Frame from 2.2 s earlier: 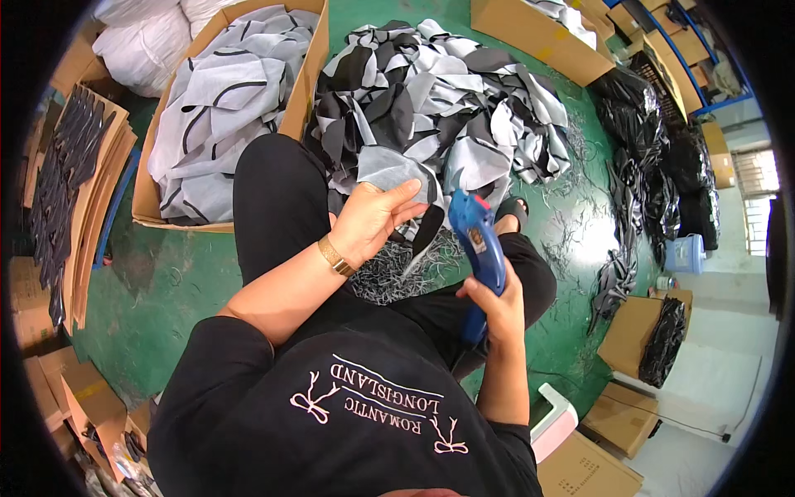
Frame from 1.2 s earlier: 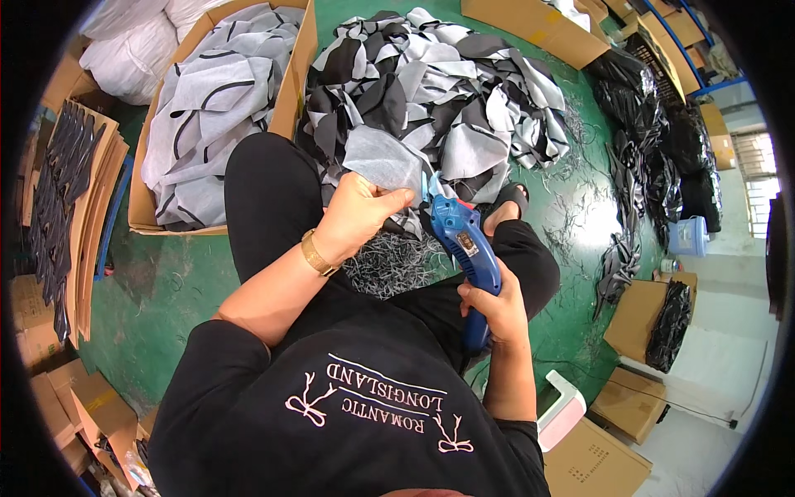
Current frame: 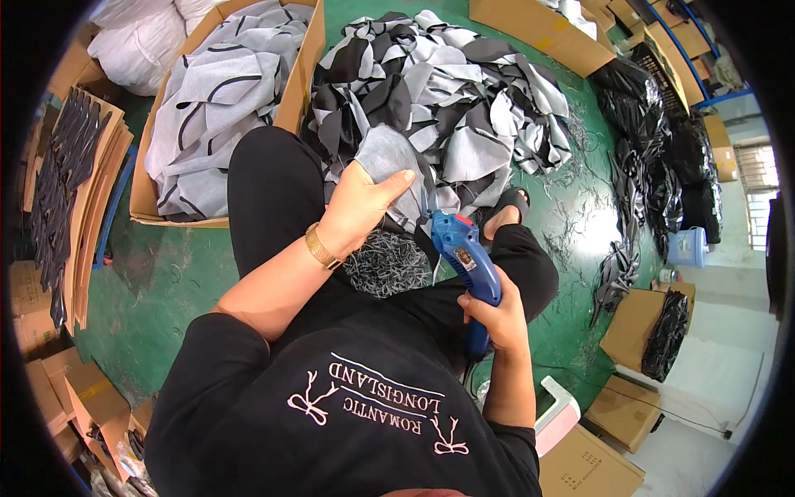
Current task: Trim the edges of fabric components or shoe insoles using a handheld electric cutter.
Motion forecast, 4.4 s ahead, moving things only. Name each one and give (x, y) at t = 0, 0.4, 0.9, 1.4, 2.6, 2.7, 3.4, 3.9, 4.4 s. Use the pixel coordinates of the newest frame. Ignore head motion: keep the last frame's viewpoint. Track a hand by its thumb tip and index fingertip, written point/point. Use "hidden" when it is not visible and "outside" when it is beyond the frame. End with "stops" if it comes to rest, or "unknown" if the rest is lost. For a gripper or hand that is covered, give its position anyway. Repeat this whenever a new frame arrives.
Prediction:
blue electric cutter: (468, 261) (467, 257) (470, 253) (468, 266) (467, 187) (463, 190) (473, 271) (491, 252) (475, 275)
gray fabric piece with black trim: (396, 170) (398, 175) (406, 183) (409, 176) (427, 221) (420, 215) (409, 216) (419, 209) (409, 218)
left hand: (411, 175)/(412, 165) (412, 182)/(415, 173) (423, 193)/(422, 183) (421, 181)/(426, 168) (439, 229)/(449, 206) (438, 214)/(449, 195) (433, 185)/(445, 175) (432, 187)/(443, 177) (431, 188)/(440, 166)
right hand: (461, 300)/(469, 272) (460, 297)/(468, 269) (464, 294)/(471, 263) (461, 306)/(467, 277) (441, 232)/(465, 208) (441, 238)/(460, 211) (466, 309)/(459, 284) (487, 293)/(474, 270) (472, 314)/(465, 291)

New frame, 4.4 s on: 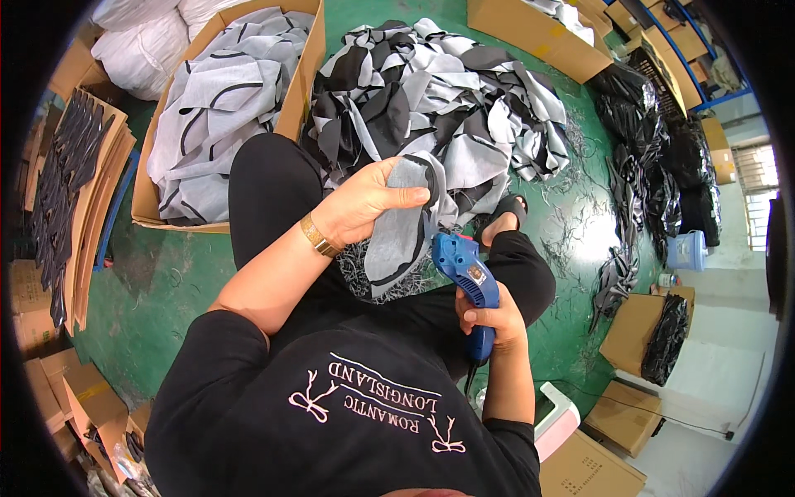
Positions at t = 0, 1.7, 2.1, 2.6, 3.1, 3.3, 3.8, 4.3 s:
blue electric cutter: (471, 280) (472, 266) (475, 266) (474, 267) (486, 223) (464, 196) (484, 215) (474, 266)
gray fabric piece with black trim: (405, 224) (409, 205) (408, 206) (403, 212) (410, 224) (421, 245) (420, 193) (411, 179)
left hand: (426, 194)/(435, 173) (419, 191)/(421, 167) (421, 208)/(426, 181) (402, 226)/(414, 202) (408, 243)/(425, 218) (433, 248)/(446, 217) (426, 183)/(441, 179) (425, 181)/(429, 169)
right hand: (468, 318)/(461, 295) (461, 303)/(471, 282) (467, 305)/(474, 280) (471, 306)/(476, 279) (465, 264)/(473, 238) (445, 245)/(463, 218) (467, 259)/(475, 234) (462, 303)/(471, 280)

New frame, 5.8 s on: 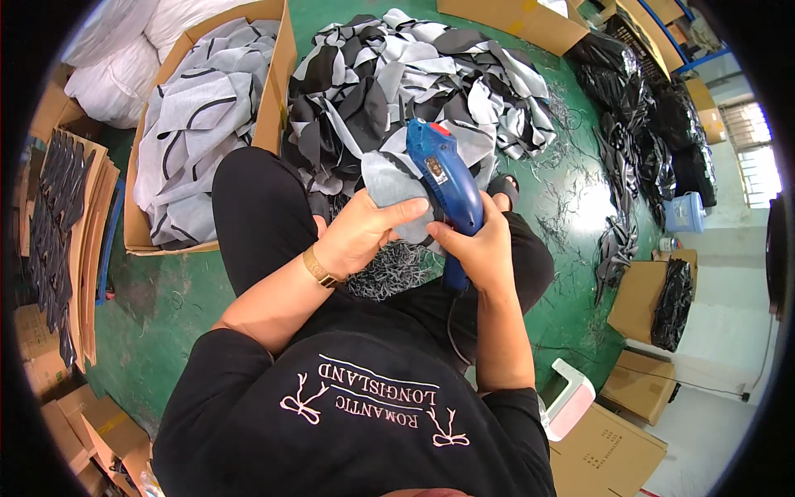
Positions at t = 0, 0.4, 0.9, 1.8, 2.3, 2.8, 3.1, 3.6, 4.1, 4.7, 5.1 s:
blue electric cutter: (447, 181) (486, 232) (473, 259) (472, 265) (475, 258) (486, 235) (467, 260) (493, 209) (463, 196) (469, 281) (469, 272)
gray fabric piece with black trim: (397, 188) (398, 188) (388, 177) (385, 176) (389, 181) (395, 188) (393, 182) (405, 183) (412, 201) (413, 205) (415, 195)
left hand: (428, 212)/(430, 192) (409, 186)/(411, 177) (410, 195)/(411, 177) (408, 196)/(409, 183) (408, 212)/(409, 196) (404, 191)/(408, 176) (405, 185)/(409, 175) (424, 218)/(429, 197) (423, 204)/(431, 189) (416, 200)/(426, 183) (421, 209)/(431, 191)
right hand: (430, 226)/(452, 201) (473, 275)/(478, 248) (468, 298)/(476, 272) (469, 305)/(476, 277) (469, 298)/(475, 268) (470, 277)/(480, 250) (460, 299)/(471, 274) (470, 248)/(482, 228) (453, 240)/(461, 216) (471, 317)/(460, 297) (469, 314)/(458, 293)

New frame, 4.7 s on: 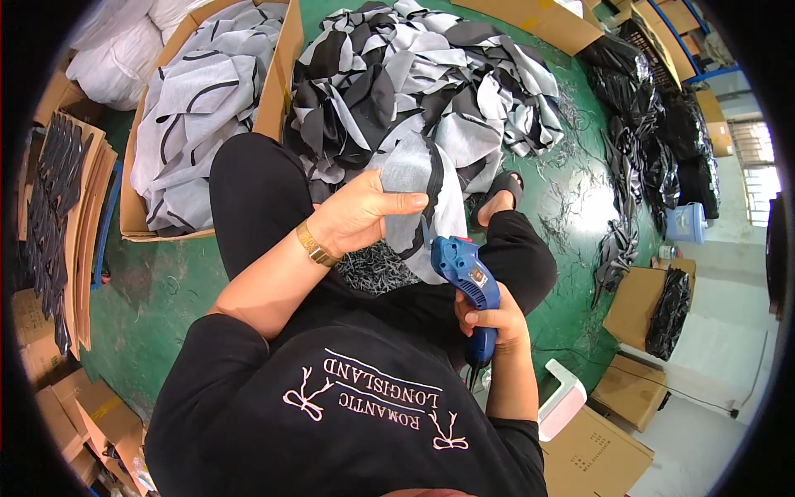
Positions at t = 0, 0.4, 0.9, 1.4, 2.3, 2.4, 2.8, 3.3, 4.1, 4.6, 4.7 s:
blue electric cutter: (471, 282) (472, 273) (476, 247) (476, 182) (463, 250) (463, 248) (466, 248) (466, 253) (471, 246) (462, 256) (460, 255)
gray fabric piece with black trim: (419, 203) (421, 192) (422, 190) (441, 221) (411, 186) (409, 189) (408, 197) (401, 214) (401, 217) stops
left hand: (422, 198)/(434, 180) (427, 208)/(438, 189) (426, 218)/(439, 196) (453, 225)/(449, 223) (404, 169)/(414, 168) (405, 172)/(414, 171) (408, 183)/(409, 188) (397, 202)/(386, 206) (405, 186)/(402, 196) (405, 184)/(395, 201) (406, 186)/(395, 203)
right hand: (471, 319)/(460, 298) (470, 316)/(459, 293) (475, 290)/(460, 267) (459, 221)/(476, 195) (455, 290)/(462, 264) (456, 287)/(462, 261) (460, 289)/(463, 262) (460, 294)/(461, 263) (465, 287)/(468, 262) (458, 292)/(462, 269) (457, 290)/(461, 266)

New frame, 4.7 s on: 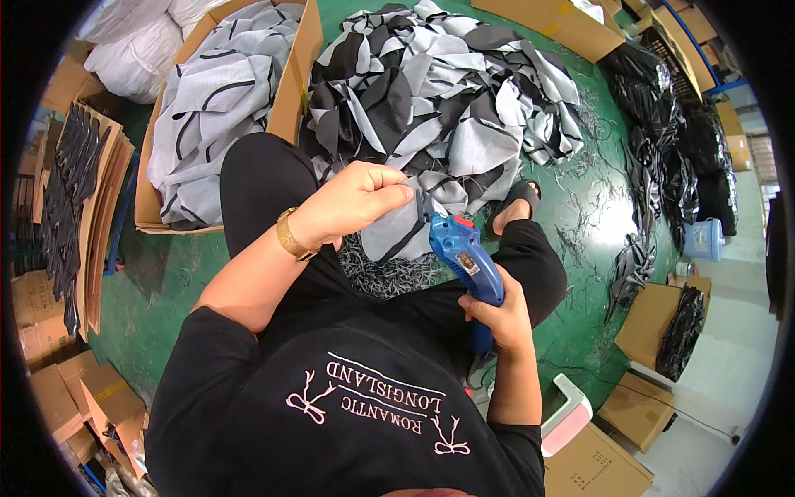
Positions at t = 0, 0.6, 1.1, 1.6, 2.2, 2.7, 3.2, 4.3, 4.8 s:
blue electric cutter: (468, 263) (545, 230) (542, 223) (508, 205) (515, 205) (495, 211) (483, 198) (477, 252) (494, 231)
gray fabric piece with black trim: (401, 224) (390, 169) (223, 72) hidden hidden hidden hidden hidden hidden
gray fabric piece with black trim: hidden hidden hidden hidden (404, 136) (445, 186) (398, 165) (388, 155) (399, 173)
left hand: (413, 191)/(401, 208) (344, 124)/(351, 132) (261, 91)/(254, 78) (381, 138)/(383, 134) (403, 87)/(403, 89) (471, 224)/(477, 197) (429, 179)/(428, 162) (423, 180)/(425, 169) (420, 204)/(425, 172)
right hand: (462, 300)/(468, 275) (539, 253)/(528, 230) (538, 255)/(523, 230) (514, 237)/(498, 214) (505, 227)/(500, 205) (473, 242)/(485, 220) (471, 237)/(480, 216) (466, 294)/(475, 268) (476, 270)/(484, 237)

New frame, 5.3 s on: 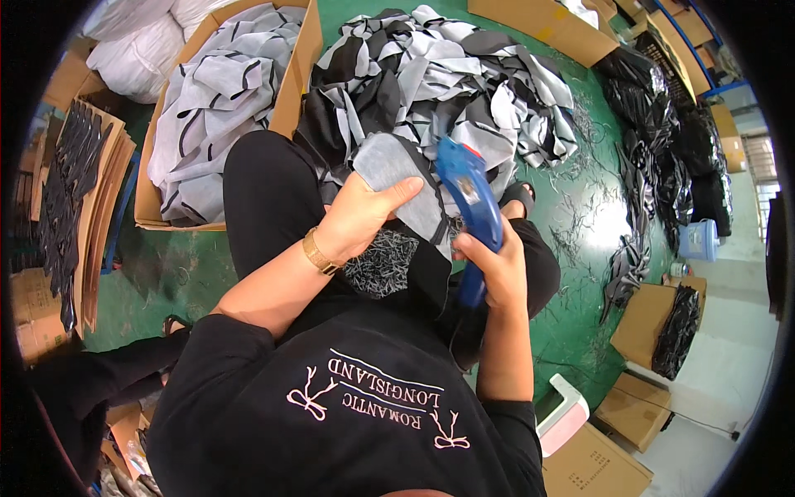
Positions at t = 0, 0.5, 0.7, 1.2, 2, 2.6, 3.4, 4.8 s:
blue electric cutter: (472, 201) (472, 261) (472, 260) (476, 229) (468, 259) (455, 171) (468, 264) (510, 247)
gray fabric piece with black trim: (402, 186) (393, 171) (394, 180) (401, 194) (397, 183) (409, 199) (406, 206) (388, 198)
left hand: (417, 182)/(418, 165) (407, 166)/(407, 146) (411, 174)/(411, 153) (419, 198)/(423, 178) (413, 198)/(415, 170) (427, 219)/(435, 184) (420, 169)/(434, 155) (394, 179)/(400, 173)
right hand: (459, 239)/(467, 219) (468, 302)/(471, 273) (468, 301)/(470, 274) (469, 274)/(470, 247) (463, 303)/(465, 276) (434, 217)/(454, 194) (468, 307)/(455, 282) (508, 284)/(493, 258)

